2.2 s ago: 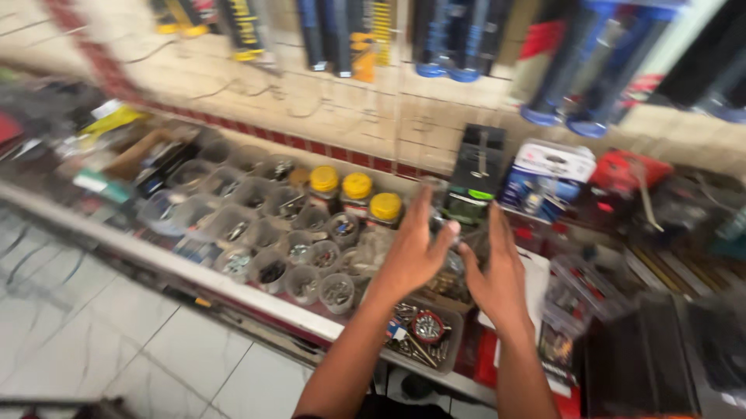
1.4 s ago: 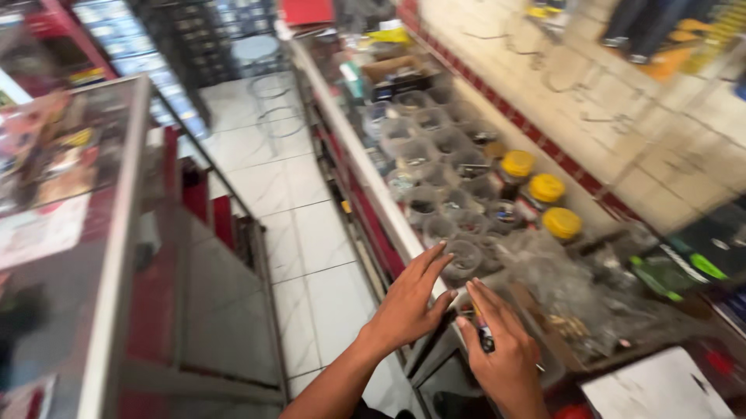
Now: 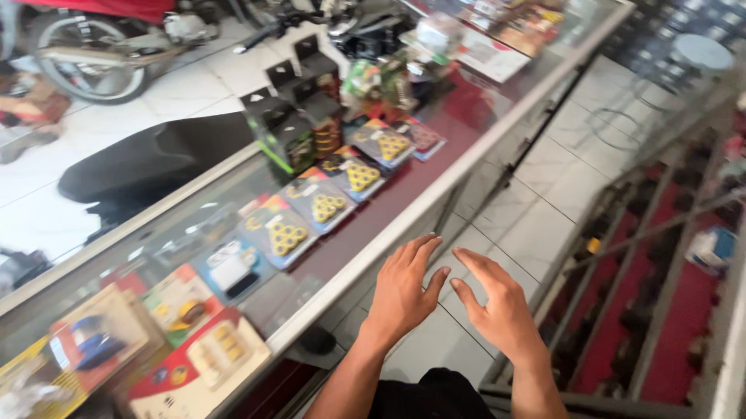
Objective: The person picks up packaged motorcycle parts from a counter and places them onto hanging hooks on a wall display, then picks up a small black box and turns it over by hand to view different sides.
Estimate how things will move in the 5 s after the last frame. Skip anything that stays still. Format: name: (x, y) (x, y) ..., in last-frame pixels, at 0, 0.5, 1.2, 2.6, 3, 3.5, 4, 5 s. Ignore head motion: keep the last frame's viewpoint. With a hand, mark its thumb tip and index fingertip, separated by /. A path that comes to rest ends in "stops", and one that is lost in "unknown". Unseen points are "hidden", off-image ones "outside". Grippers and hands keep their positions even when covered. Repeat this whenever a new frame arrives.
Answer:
black and green Luximos box: (287, 145) (287, 145) (287, 145) (282, 150) (280, 144) (268, 159) (360, 216) (534, 216)
left hand: (445, 273)/(438, 240) (369, 251)/(360, 227) (311, 155)/(253, 106) (288, 167)/(253, 127) (286, 161)/(246, 115) (292, 177)/(234, 132) (371, 253)/(319, 194) (533, 236)/(521, 180)
right hand: (454, 282)/(457, 250) (380, 257)/(374, 232) (373, 181)/(357, 162) (297, 135)/(270, 99) (293, 117)/(269, 86) (308, 175)/(276, 114) (382, 236)/(371, 191) (546, 244)/(564, 184)

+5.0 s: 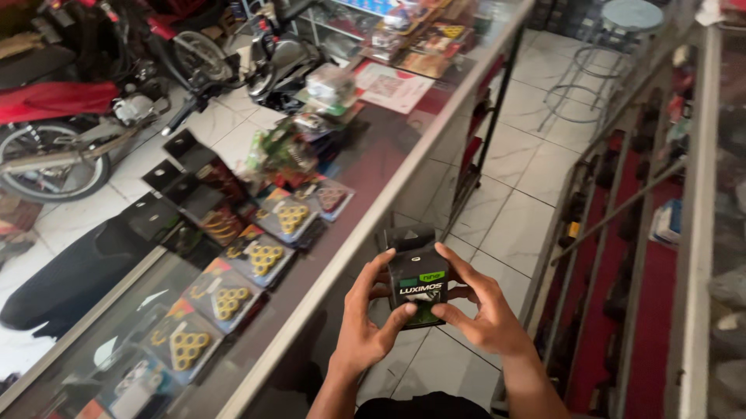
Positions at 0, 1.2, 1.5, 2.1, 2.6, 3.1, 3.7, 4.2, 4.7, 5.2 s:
black and green Luximos box: (417, 283) (655, 252) (675, 249) outside outside outside outside outside outside outside
left hand: (414, 308)/(392, 251) (620, 278)/(643, 226) (633, 274)/(667, 233) outside outside outside outside outside outside outside
right hand: (433, 311)/(438, 244) (633, 290)/(690, 258) (640, 286)/(712, 268) outside outside outside outside outside outside outside

